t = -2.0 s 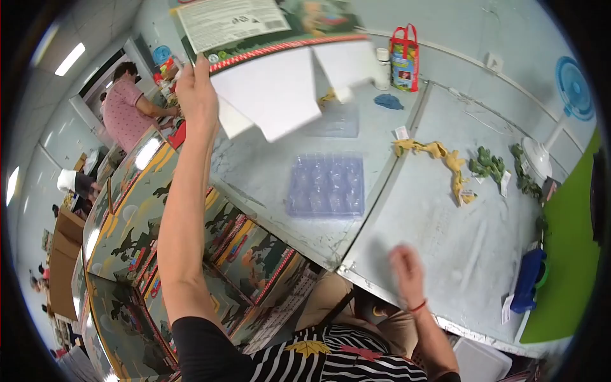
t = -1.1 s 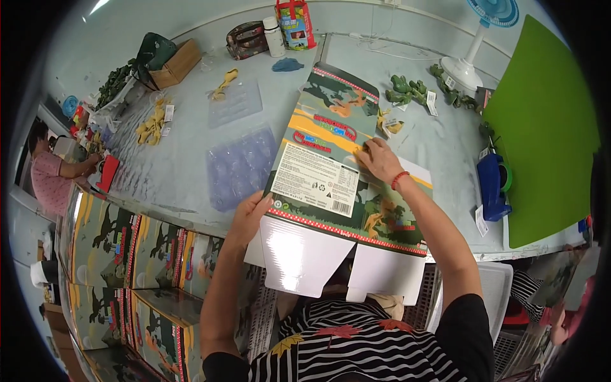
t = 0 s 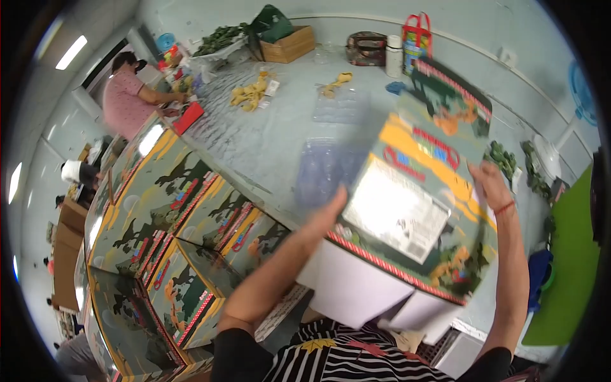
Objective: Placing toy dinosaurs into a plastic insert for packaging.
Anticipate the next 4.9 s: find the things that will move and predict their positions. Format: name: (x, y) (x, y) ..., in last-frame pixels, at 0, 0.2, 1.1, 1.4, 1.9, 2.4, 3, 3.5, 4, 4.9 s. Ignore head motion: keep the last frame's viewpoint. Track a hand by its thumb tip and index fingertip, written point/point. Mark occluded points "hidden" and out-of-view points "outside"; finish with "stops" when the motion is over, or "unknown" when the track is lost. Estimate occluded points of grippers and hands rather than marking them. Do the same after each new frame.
dinosaur-print cardboard display box: (411, 205) (395, 173) (467, 257) (466, 260) (451, 241) (470, 233) (504, 241) (547, 254) (481, 257) (465, 223)
left hand: (341, 182)/(352, 195) (339, 81)/(370, 94) (445, 253)/(443, 218) (390, 294)/(404, 245) (380, 249)/(382, 241) (410, 236)/(408, 215) (445, 200)/(443, 168) unknown
right hand: (469, 168)/(473, 176) (478, 135)/(474, 144) (523, 239)/(518, 231) (479, 314)/(493, 295) (397, 371)/(402, 369) (424, 311)/(433, 290) (496, 311)/(501, 304) unknown

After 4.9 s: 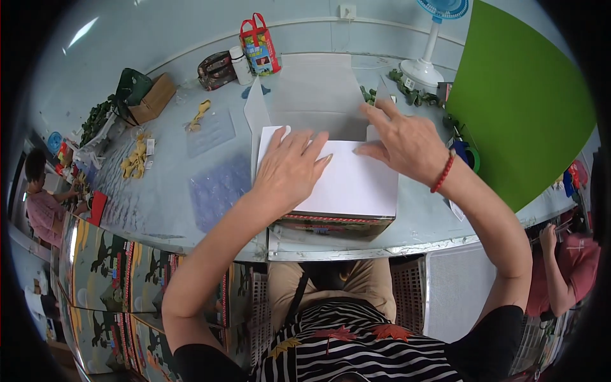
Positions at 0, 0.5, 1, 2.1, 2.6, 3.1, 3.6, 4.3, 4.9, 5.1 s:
dinosaur-print cardboard display box: (327, 162) (328, 159) (331, 160) (329, 173) (332, 176) (329, 177) (327, 180) (327, 180) (336, 174) (333, 173)
left hand: (326, 162)/(324, 135) (285, 143)/(258, 109) (317, 182)/(303, 150) (298, 185)/(284, 156) (281, 188)/(278, 159) (276, 171)/(274, 153) (275, 162)/(273, 148) (297, 178)/(296, 172) (232, 196)/(237, 186) (259, 231)/(253, 218)
right hand: (365, 149)/(370, 113) (364, 170)/(370, 134) (371, 164)/(388, 120) (340, 144)/(342, 131) (321, 178)/(311, 119) (328, 171)/(315, 121) (336, 169)/(322, 118) (334, 143)/(337, 110) (336, 160)/(328, 118) (342, 158)/(336, 116)

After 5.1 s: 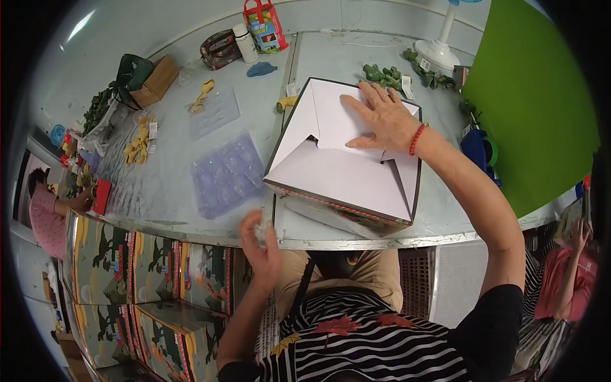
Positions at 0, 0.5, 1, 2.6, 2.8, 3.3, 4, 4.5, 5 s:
dinosaur-print cardboard display box: (346, 158) (343, 149) (343, 151) (358, 121) (351, 125) stops
clear plastic insert tray: (214, 114) (214, 114) (214, 114) (214, 114) (214, 114) (214, 114) (216, 112) (187, 103) (202, 205)
left hand: (265, 221)/(259, 207) (303, 186)/(292, 166) (283, 199)/(253, 181) (367, 193)/(374, 183) (374, 183)/(377, 173) (259, 195)/(249, 178) (221, 131)/(221, 131) (169, 105)/(176, 106) (160, 228)/(165, 235)
right hand: (356, 143)/(351, 97) (340, 139)/(321, 124) (358, 106)/(365, 86) (402, 132)/(398, 124) (427, 149)/(424, 139) (372, 256)/(371, 250) (350, 265)/(350, 245) (340, 254)/(340, 234) (405, 149)/(424, 118)

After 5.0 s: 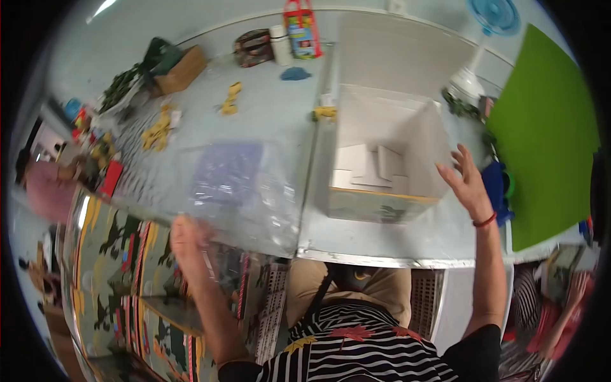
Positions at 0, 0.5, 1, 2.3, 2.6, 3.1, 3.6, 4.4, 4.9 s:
dinosaur-print cardboard display box: (387, 143) (396, 107) (369, 126) (356, 119) (324, 97) (240, 123) (220, 147) stops
clear plastic insert tray: (239, 205) (307, 223) (285, 195) (296, 199) (302, 206) (319, 217) (340, 198) (373, 210) (367, 199)
yellow toy dinosaur: (325, 113) (325, 113) (325, 113) (325, 113) (325, 113) (325, 113) (325, 113) (325, 113) (340, 112)
left hand: (185, 223)/(190, 232) (264, 218)/(265, 215) (342, 209)/(335, 190) (290, 219)/(270, 204) (293, 223)/(275, 207) (303, 242)/(290, 222) (318, 223)/(303, 204) (349, 232)/(337, 213) (350, 239)/(339, 221)
right hand: (440, 174)/(458, 147) (470, 133)/(465, 122) (432, 132)/(436, 107) (381, 166)/(379, 155) (333, 136)/(331, 127) (234, 156)/(236, 156) (357, 141)/(374, 111) (402, 224)/(414, 214) (356, 124)/(361, 105)

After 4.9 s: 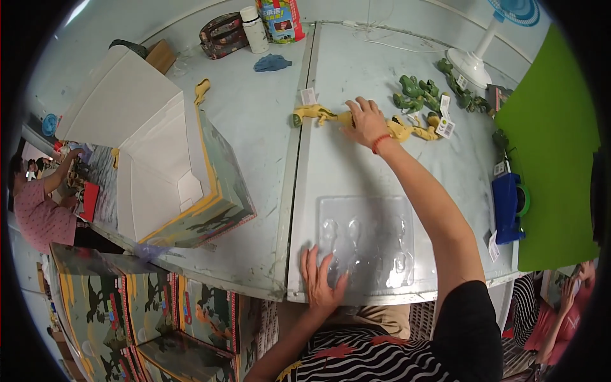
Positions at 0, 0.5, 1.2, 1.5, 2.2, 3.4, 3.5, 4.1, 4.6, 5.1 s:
clear plastic insert tray: (365, 244) (356, 251) (356, 251) (356, 251) (356, 251) (339, 247) stops
yellow toy dinosaur: (327, 117) (358, 175) (390, 281) (377, 283) (338, 225) (315, 223) (324, 219) (321, 216) (332, 226) (332, 219)
left hand: (344, 273)/(330, 256) (336, 267)/(305, 244) (354, 268)/(356, 263) (348, 269)/(357, 265) (351, 290)/(342, 266) (356, 290)/(345, 267) (356, 290)/(345, 267) (354, 287)/(346, 270) stops
right hand: (347, 127)/(352, 103) (377, 169)/(374, 175) (384, 277)/(379, 257) (378, 271)/(374, 255) (357, 200)/(357, 203) (335, 225)/(336, 218) (338, 225)/(339, 218) (332, 232)/(336, 223) (336, 229)/(338, 223) (331, 232)/(333, 225)

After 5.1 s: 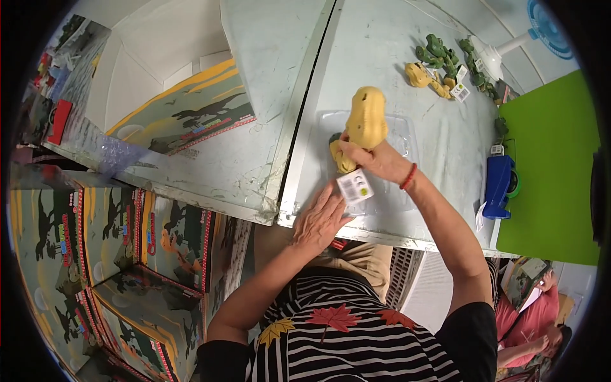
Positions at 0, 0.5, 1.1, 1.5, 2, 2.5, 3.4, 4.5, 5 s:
yellow toy dinosaur: (358, 132) (362, 134) (383, 125) (375, 114) (370, 124) (357, 117) (343, 111) stops
yellow toy dinosaur: (429, 80) (429, 80) (429, 80) (429, 80) (429, 80) (429, 80) (434, 83) (454, 135) (408, 173)
left hand: (347, 220)/(344, 201) (338, 213)/(335, 190) (345, 217)/(338, 192) (348, 222)/(340, 198) (348, 222)/(342, 199) (340, 212)/(337, 191) (335, 213)/(329, 184) (369, 214)/(370, 190) (329, 212)/(333, 197)
right hand: (346, 150)/(345, 144) (342, 148)/(341, 140) (363, 137)/(363, 136) (357, 131)/(358, 132) (346, 148)/(351, 141) (336, 137)/(343, 130) (434, 96)/(440, 83) (440, 141)/(447, 144) (393, 179)/(390, 167)

